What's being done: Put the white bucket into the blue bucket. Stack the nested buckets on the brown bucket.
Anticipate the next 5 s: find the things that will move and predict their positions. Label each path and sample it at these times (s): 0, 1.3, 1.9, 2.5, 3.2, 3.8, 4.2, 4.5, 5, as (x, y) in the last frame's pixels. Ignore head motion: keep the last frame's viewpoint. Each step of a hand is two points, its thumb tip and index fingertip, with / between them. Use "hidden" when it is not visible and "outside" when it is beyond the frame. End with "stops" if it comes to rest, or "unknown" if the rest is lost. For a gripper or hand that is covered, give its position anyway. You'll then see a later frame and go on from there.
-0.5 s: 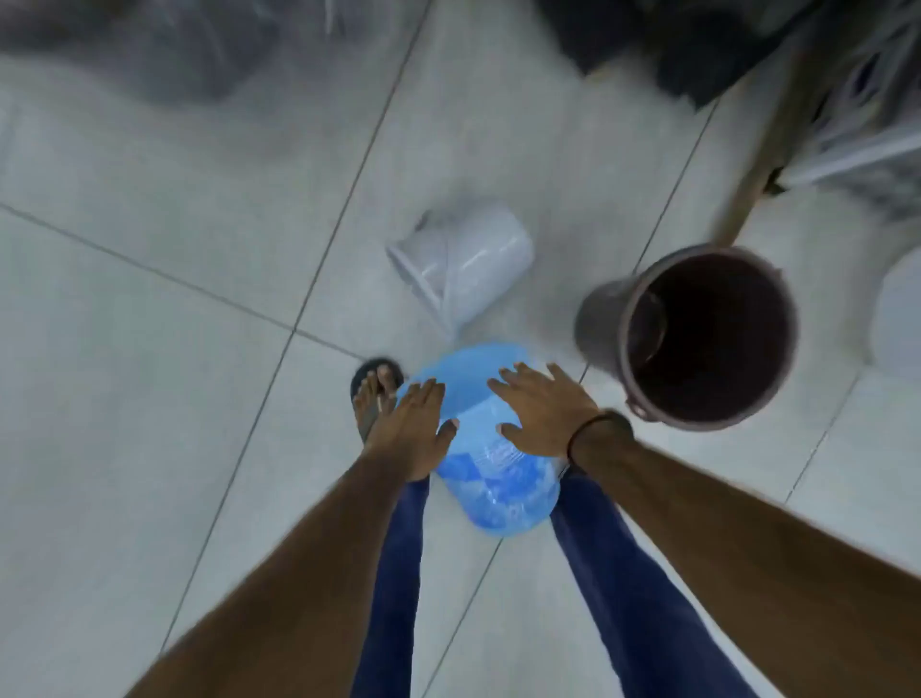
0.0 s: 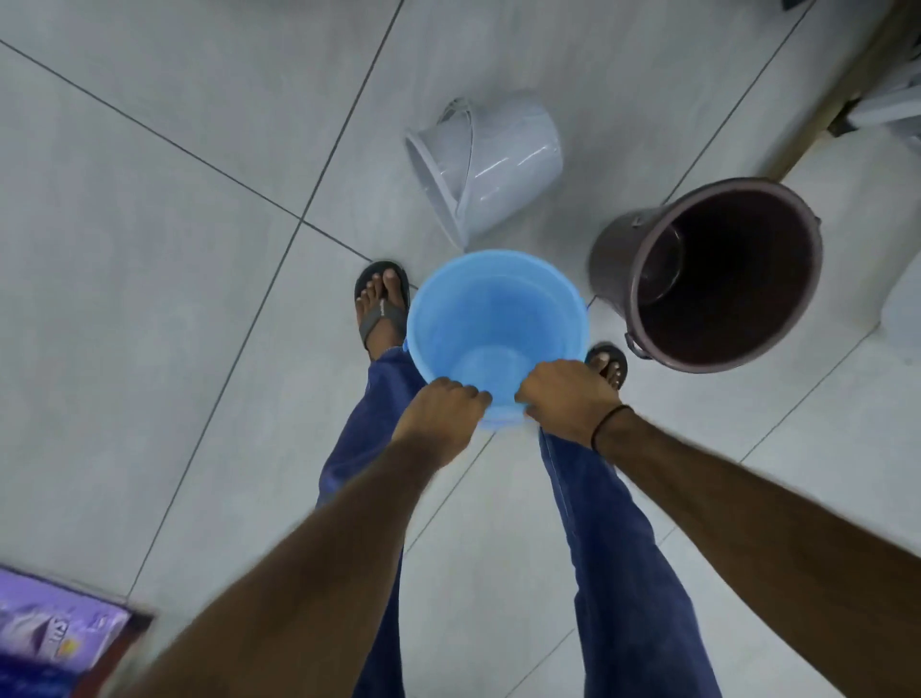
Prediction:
blue bucket: (498, 334) (537, 386) (537, 386) (537, 386) (537, 386) (537, 386) (531, 384) (512, 380) (674, 336)
white bucket: (485, 165) (485, 165) (451, 131) (477, 170) (569, 265) (528, 388) (520, 379) (500, 375) (627, 309)
left hand: (454, 430)/(469, 426) (452, 253)/(437, 242) (459, 200)/(469, 182) (448, 249)/(455, 219) (481, 424)/(512, 386) (486, 487)/(497, 472) (477, 402)/(457, 398) (457, 404)/(425, 386) (613, 395)/(566, 339)
right hand: (538, 405)/(534, 406) (484, 194)/(450, 183) (513, 147)/(507, 153) (536, 220)/(519, 211) (719, 397)/(692, 395) (609, 458)/(596, 457) (596, 411)/(608, 407) (601, 413)/(601, 399) (852, 388)/(866, 370)

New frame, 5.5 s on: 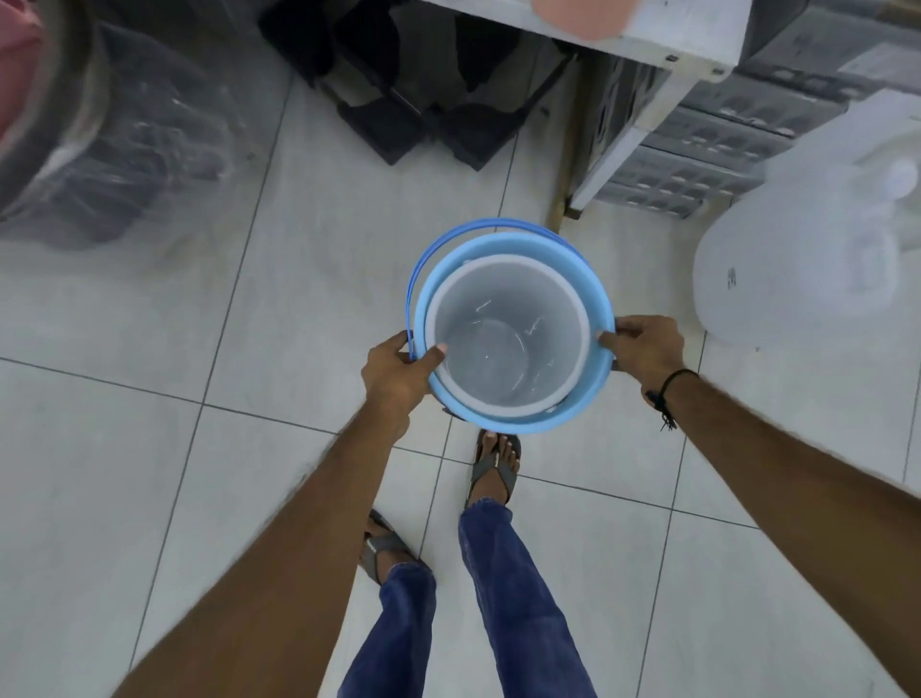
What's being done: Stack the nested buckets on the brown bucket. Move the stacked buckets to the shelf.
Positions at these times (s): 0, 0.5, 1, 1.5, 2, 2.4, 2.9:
blue bucket: (514, 331) (489, 354) (398, 358) hidden hidden hidden outside
white bucket: (507, 335) (484, 355) (385, 363) hidden hidden hidden outside
brown bucket: (481, 364) (457, 402) (425, 454) outside hidden outside outside
left hand: (446, 346)/(430, 334) (465, 392)/(438, 390) (351, 405)/(331, 404) unknown
right hand: (596, 338)/(602, 329) (566, 354)/(567, 356) (459, 371)/(474, 381) unknown

